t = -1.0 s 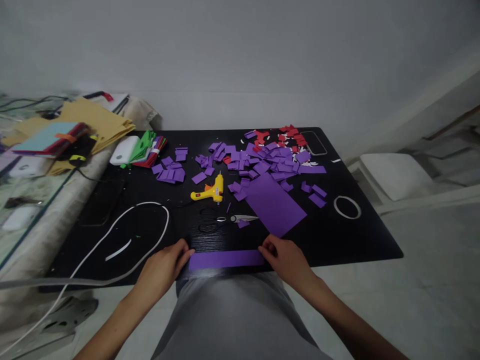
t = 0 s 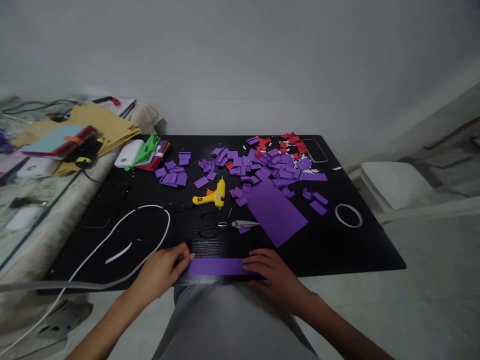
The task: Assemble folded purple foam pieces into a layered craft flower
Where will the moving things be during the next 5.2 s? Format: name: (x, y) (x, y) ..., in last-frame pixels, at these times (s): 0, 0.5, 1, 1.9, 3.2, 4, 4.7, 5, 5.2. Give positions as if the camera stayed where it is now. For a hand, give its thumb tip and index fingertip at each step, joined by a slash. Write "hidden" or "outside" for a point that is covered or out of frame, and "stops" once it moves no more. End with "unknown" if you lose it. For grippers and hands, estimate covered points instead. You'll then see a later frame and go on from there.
long folded purple strip: (226, 266) (232, 269) (236, 263) (221, 240) (227, 203) (228, 220) (230, 232) stops
left hand: (194, 254)/(186, 264) (189, 244)/(184, 273) (187, 245)/(185, 275) (201, 238)/(197, 214) (224, 196)/(225, 194) (232, 205)/(230, 208) (237, 212)/(233, 223) stops
right hand: (248, 286)/(241, 270) (255, 281)/(248, 270) (258, 276)/(248, 262) (247, 258)/(242, 244) (230, 214)/(229, 210) (230, 214)/(234, 207) (236, 204)/(234, 203) stops

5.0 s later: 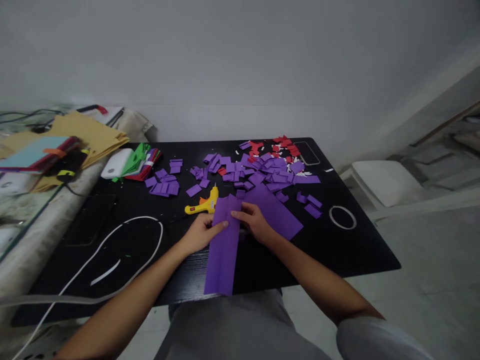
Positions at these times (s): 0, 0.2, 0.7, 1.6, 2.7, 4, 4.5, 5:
long folded purple strip: (224, 243) (223, 245) (223, 247) (222, 238) (214, 234) (215, 187) (216, 187) (219, 188)
left hand: (231, 223)/(227, 232) (231, 225)/(228, 233) (232, 228)/(230, 234) (230, 219)/(225, 226) (213, 243)/(217, 238) (226, 181)/(224, 182) (221, 179)/(230, 164) (221, 181)/(234, 162)
right hand: (230, 213)/(227, 211) (230, 214)/(227, 211) (227, 217)/(227, 216) (229, 215)/(230, 202) (235, 231)/(236, 230) (231, 160)/(238, 149) (236, 154)/(240, 143) (236, 155)/(248, 145)

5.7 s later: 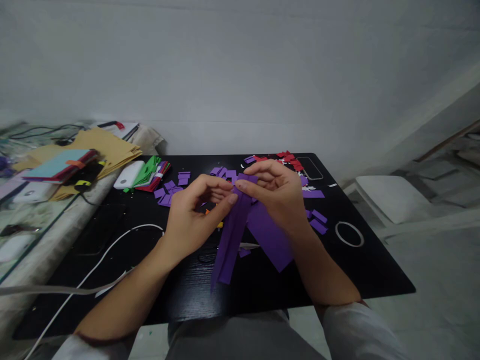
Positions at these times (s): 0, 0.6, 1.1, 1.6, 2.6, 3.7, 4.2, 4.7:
long folded purple strip: (233, 228) (237, 225) (243, 242) (243, 236) (251, 244) (243, 233) (238, 217) (244, 221)
left hand: (235, 197)/(233, 189) (235, 195)/(228, 185) (229, 192)/(228, 177) (230, 194)/(231, 187) (228, 196)/(232, 195) (227, 189)/(223, 196) (219, 181)/(217, 189) (222, 181)/(221, 186)
right hand: (234, 183)/(247, 172) (233, 181)/(241, 170) (230, 187)/(237, 174) (228, 194)/(234, 178) (228, 200)/(232, 183) (225, 197)/(232, 178) (223, 187)/(224, 187) (221, 190)/(220, 193)

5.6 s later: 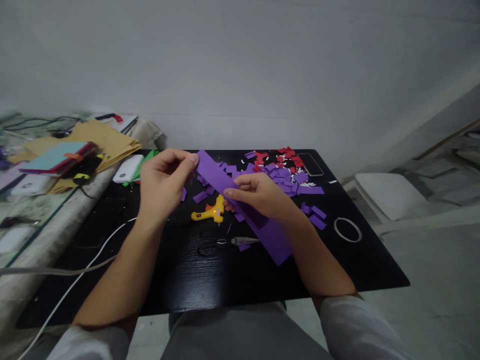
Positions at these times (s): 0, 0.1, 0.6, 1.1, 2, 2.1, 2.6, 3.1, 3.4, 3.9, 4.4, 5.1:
long folded purple strip: (234, 196) (234, 195) (233, 192) (231, 190) (223, 182) (222, 182) (217, 177) (210, 171) (210, 166) (202, 164) (195, 163) (184, 161)
left hand: (200, 155)/(197, 164) (200, 153)/(196, 163) (227, 174)/(220, 186) (225, 173)/(219, 185) (224, 176)/(219, 187) (222, 175)/(218, 185) (216, 171)/(212, 181) (206, 163)/(203, 172) (230, 177)/(223, 189) (225, 176)/(221, 184) (232, 180)/(228, 187) (224, 172)/(221, 179)
right hand: (220, 192)/(225, 200) (221, 192)/(227, 199) (222, 194)/(228, 199) (224, 194)/(233, 204) (225, 196)/(232, 205) (224, 195)/(232, 207) (227, 195)/(234, 206) (230, 193)/(238, 205) (229, 191)/(236, 203) (229, 190)/(235, 200) (228, 189)/(232, 199) (232, 178)/(233, 186)

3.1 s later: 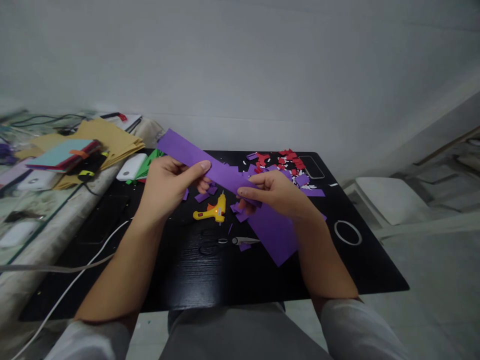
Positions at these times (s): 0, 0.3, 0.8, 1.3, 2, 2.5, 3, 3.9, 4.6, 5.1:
long folded purple strip: (214, 171) (214, 166) (207, 164) (200, 162) (189, 161) (189, 161) (185, 162) (189, 159) (200, 162) (212, 175)
left hand: (210, 163)/(207, 171) (234, 177)/(226, 189) (229, 176)/(224, 184) (236, 180)/(231, 187) (228, 173)/(224, 179) (237, 176)/(229, 182) (231, 175)/(228, 181) (213, 160)/(209, 171) (206, 155)/(201, 167) (216, 166)/(210, 179)
right hand: (234, 192)/(241, 204) (233, 190)/(239, 202) (233, 190)/(237, 200) (232, 189)/(235, 198) (235, 178)/(235, 186) (233, 180)/(235, 184) (233, 181)/(236, 184) (239, 174)/(245, 183) (237, 174)/(239, 180) (236, 195)/(237, 201)

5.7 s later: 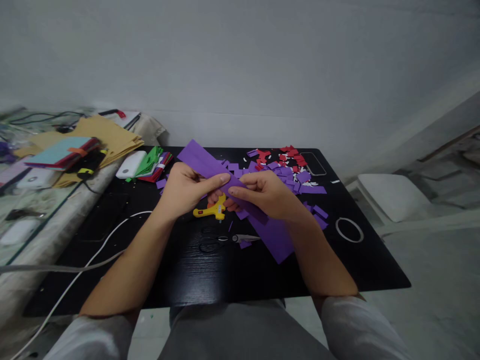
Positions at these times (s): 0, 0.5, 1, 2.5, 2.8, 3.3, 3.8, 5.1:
long folded purple strip: (226, 184) (230, 187) (234, 187) (240, 196) (241, 194) (233, 186) (216, 171) (197, 157)
left hand: (232, 177)/(223, 187) (236, 180)/(227, 192) (225, 173)/(219, 178) (225, 173)/(217, 180) (229, 176)/(222, 180) (218, 169)/(215, 172) (208, 162)/(203, 167) (185, 145)/(179, 155)
right hand: (225, 192)/(229, 199) (227, 190)/(229, 195) (229, 190)/(231, 192) (224, 186)/(223, 190) (224, 185)/(227, 188) (229, 187)/(234, 192) (230, 187)/(234, 192) (240, 183)/(244, 188)

